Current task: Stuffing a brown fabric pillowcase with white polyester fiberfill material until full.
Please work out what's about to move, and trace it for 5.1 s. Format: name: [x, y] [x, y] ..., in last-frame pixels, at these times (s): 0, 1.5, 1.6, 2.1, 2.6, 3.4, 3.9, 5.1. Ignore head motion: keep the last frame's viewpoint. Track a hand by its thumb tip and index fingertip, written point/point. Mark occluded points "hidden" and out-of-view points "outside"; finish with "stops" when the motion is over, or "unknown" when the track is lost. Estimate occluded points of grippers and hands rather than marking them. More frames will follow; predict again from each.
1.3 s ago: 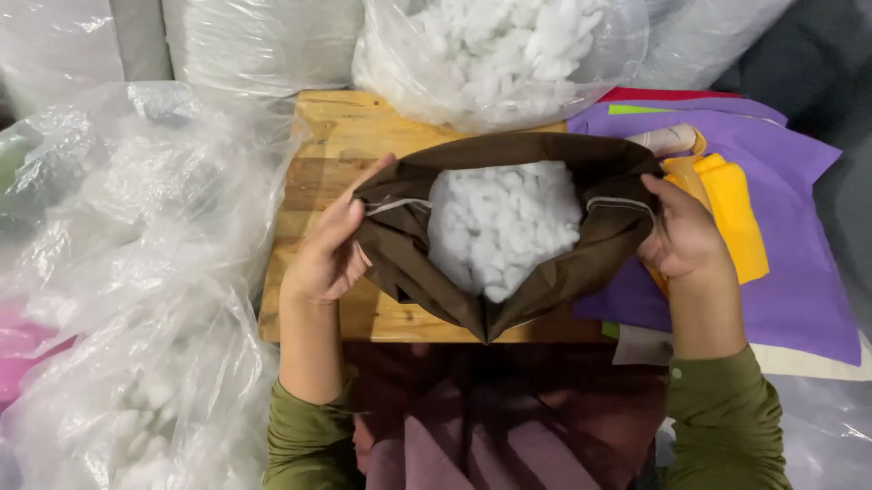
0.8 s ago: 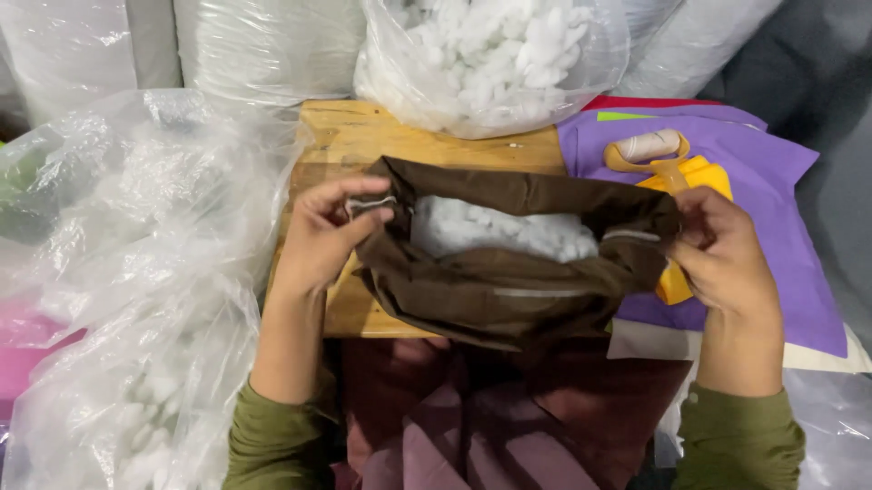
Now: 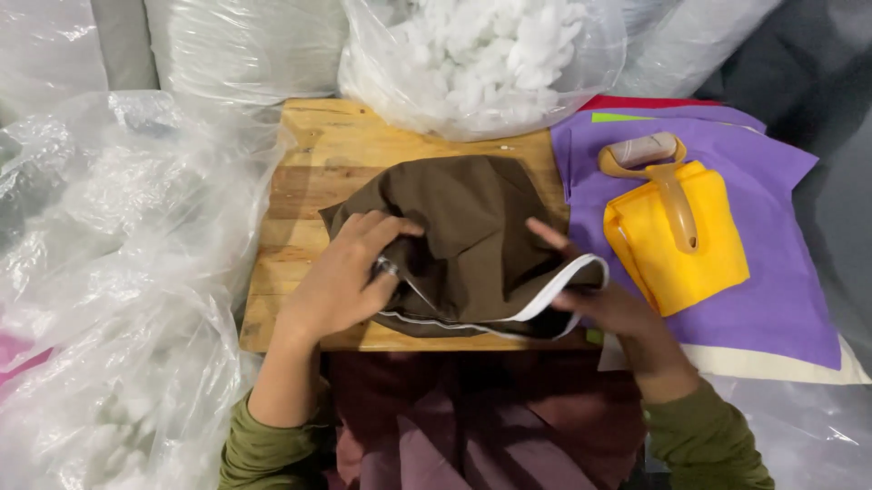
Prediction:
brown fabric pillowcase: [466, 245] [458, 262] [461, 259] [461, 256] [467, 255] [469, 255] [465, 247] [472, 249]
left hand: [389, 275]/[421, 232] [452, 179]/[448, 138] [457, 194]/[452, 157] [424, 163]/[389, 131] [412, 148]/[384, 125] [463, 199]/[445, 156] [430, 147]/[414, 115] [456, 176]/[430, 136]
right hand: [552, 300]/[540, 220] [471, 192]/[462, 149] [455, 201]/[449, 165] [498, 172]/[493, 151] [512, 160]/[511, 142] [481, 196]/[481, 163] [455, 119]/[460, 120] [486, 186]/[486, 153]

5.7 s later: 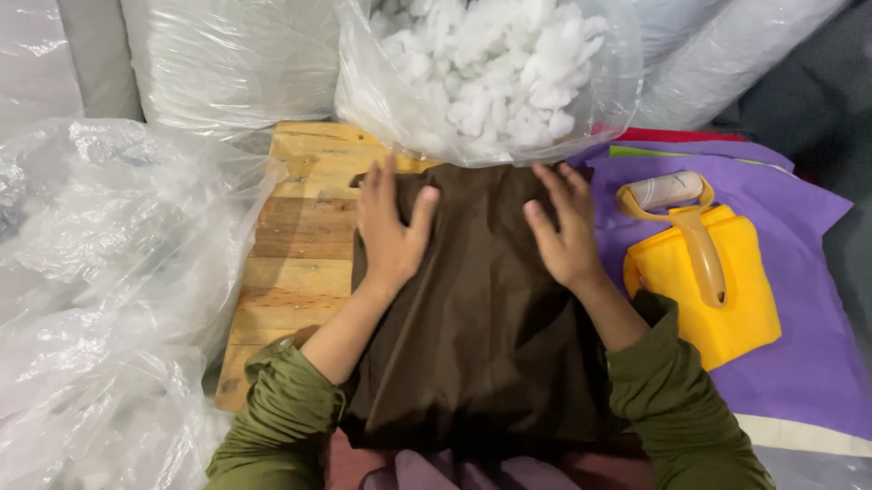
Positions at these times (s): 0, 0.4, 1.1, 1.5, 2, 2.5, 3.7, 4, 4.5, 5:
brown fabric pillowcase: [477, 302] [486, 305] [502, 312] [532, 273] [470, 291] [456, 304] [463, 320] [464, 321] [460, 314] [468, 312]
left hand: [439, 201]/[403, 163] [488, 240]/[460, 184] [404, 194]/[402, 173] [303, 152]/[340, 137] [397, 250]/[415, 198] [295, 384]/[398, 384] [441, 221]/[404, 175] [458, 237]/[440, 194] [434, 220]/[395, 161] [421, 209]/[394, 179]
right hand: [528, 212]/[535, 179] [508, 228]/[512, 193] [608, 289]/[647, 228] [446, 328]/[400, 288] [509, 237]/[506, 207] [484, 234]/[479, 197] [489, 225]/[490, 181] [464, 254]/[470, 220] [499, 222]/[507, 179] [502, 221]/[513, 185]

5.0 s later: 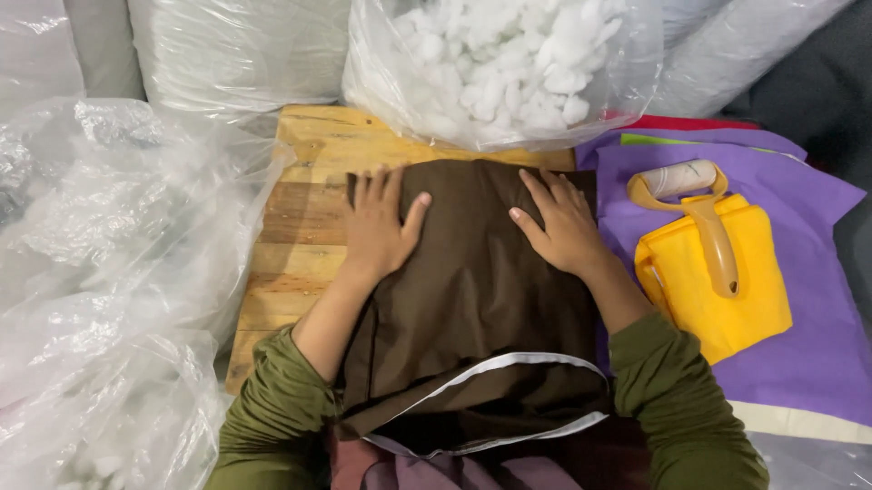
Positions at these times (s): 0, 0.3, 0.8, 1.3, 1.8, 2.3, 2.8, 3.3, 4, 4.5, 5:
brown fabric pillowcase: [477, 302] [473, 308] [469, 305] [481, 311] [487, 296] [538, 287] [496, 264] [525, 276] [519, 274] [510, 264] [515, 253]
left hand: [431, 198]/[403, 168] [468, 237]/[454, 183] [389, 181]/[371, 163] [449, 364]/[515, 292] [294, 342]/[309, 332] [272, 222]/[312, 184] [279, 240]/[314, 213] [340, 278]/[362, 253] [303, 218]/[340, 212] [358, 251]/[377, 232] [290, 207]/[341, 193]
right hand: [511, 212]/[523, 175] [465, 257]/[462, 218] [513, 390]/[509, 338] [598, 368]/[583, 364] [718, 383]/[693, 329] [741, 255]/[699, 222] [655, 282]/[628, 256] [703, 207]/[726, 207] [723, 183]/[686, 190] [687, 169]/[662, 165] [756, 170]/[710, 162]

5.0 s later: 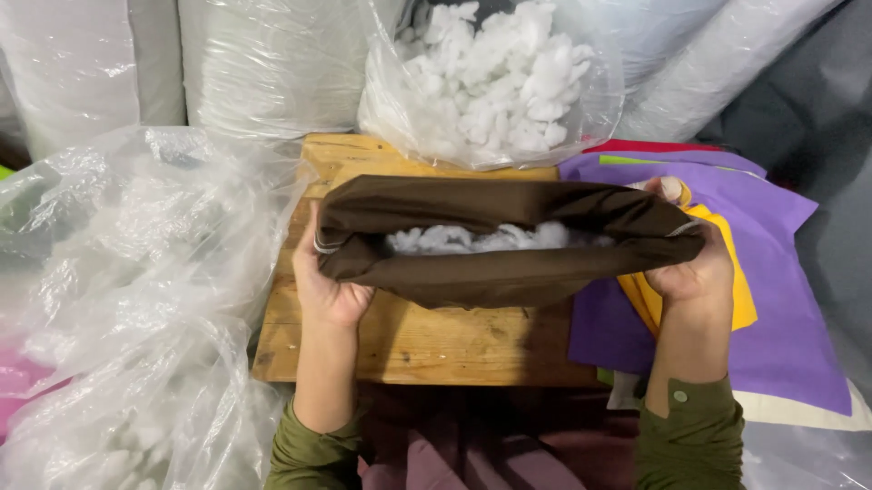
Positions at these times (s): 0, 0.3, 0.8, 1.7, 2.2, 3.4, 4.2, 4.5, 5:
brown fabric pillowcase: [501, 242] [499, 242] [508, 224] [482, 253] [487, 262] [474, 228] stops
left hand: [314, 201]/[356, 192] [409, 243]/[392, 216] [362, 214]/[372, 195] [436, 274]/[442, 265] [448, 255]/[461, 241] [454, 303]/[465, 248] [460, 239]/[467, 211] [470, 232]/[481, 213] [461, 199]/[476, 194]
right hand: [699, 172]/[663, 166] [592, 231]/[626, 193] [629, 187]/[615, 179] [475, 284]/[472, 275] [509, 296]/[487, 281] [508, 236]/[494, 231] [493, 240]/[479, 226] [506, 229]/[499, 232] [554, 136]/[551, 114]

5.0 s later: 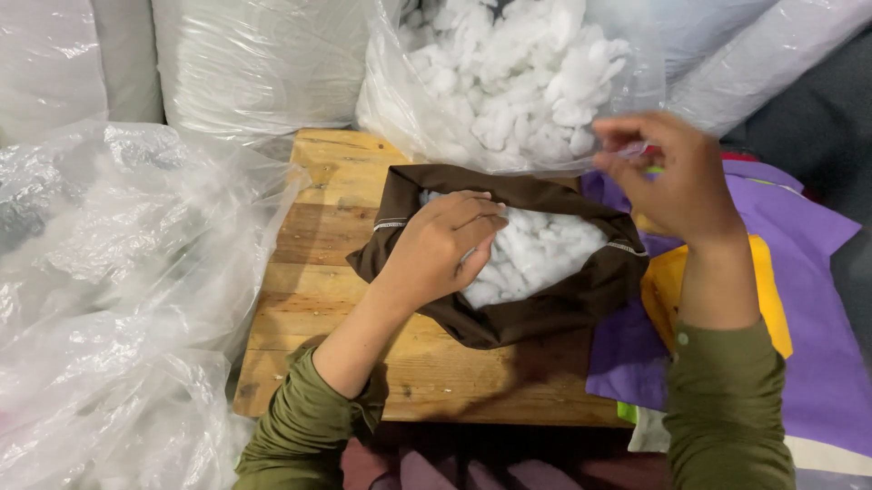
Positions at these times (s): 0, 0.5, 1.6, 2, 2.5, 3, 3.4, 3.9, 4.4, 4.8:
handful of white fiberfill: hidden [560, 95] [462, 212] [459, 193] [494, 234] [438, 200] [452, 205] [493, 218] [488, 243] [495, 221]
left hand: [488, 231]/[505, 225] [480, 229]/[493, 221] [481, 207]/[487, 204] [458, 205]/[451, 162] [500, 236]/[504, 231] [456, 198]/[455, 192] [462, 207]/[471, 196] [487, 235]/[508, 222] [465, 255]/[483, 237] [466, 216]/[461, 222]
right hand: [600, 157]/[598, 130] [561, 113]/[555, 100] [538, 218]/[534, 221] [552, 228]/[543, 215] [496, 240]/[495, 211] [499, 242]/[492, 188] [500, 236]/[483, 226] [515, 238]/[512, 222] [524, 244]/[519, 222] [553, 223]/[544, 217]

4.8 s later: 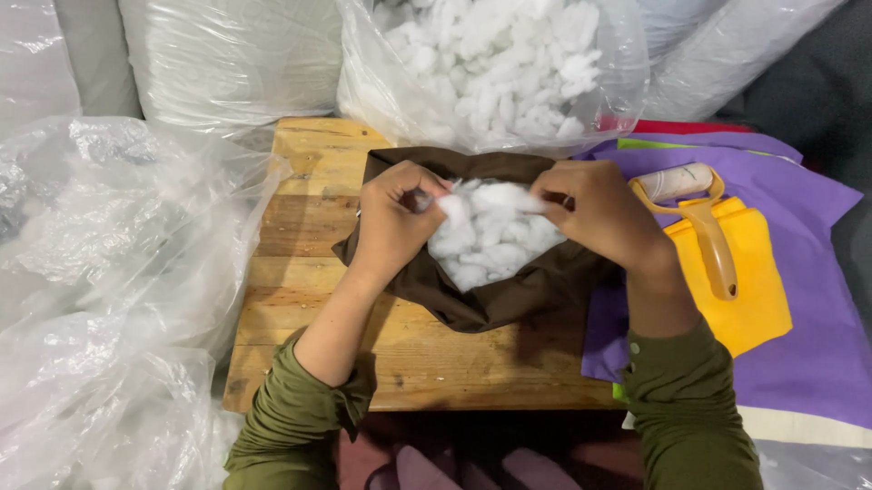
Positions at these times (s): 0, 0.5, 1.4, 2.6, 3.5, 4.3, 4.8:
handful of white fiberfill: [480, 203] [475, 226] [498, 193] hidden hidden hidden hidden
large handful of white fiberfill: hidden hidden hidden hidden outside [518, 92] [464, 196]
left hand: [449, 199]/[444, 204] [472, 228]/[476, 216] [498, 239]/[494, 214] [474, 255]/[475, 232] [467, 261]/[467, 222] [450, 205]/[447, 171] [474, 293]/[409, 108]
right hand: [540, 202]/[531, 196] [497, 219]/[496, 217] [529, 199]/[523, 195] [518, 219]/[509, 211] outside unknown

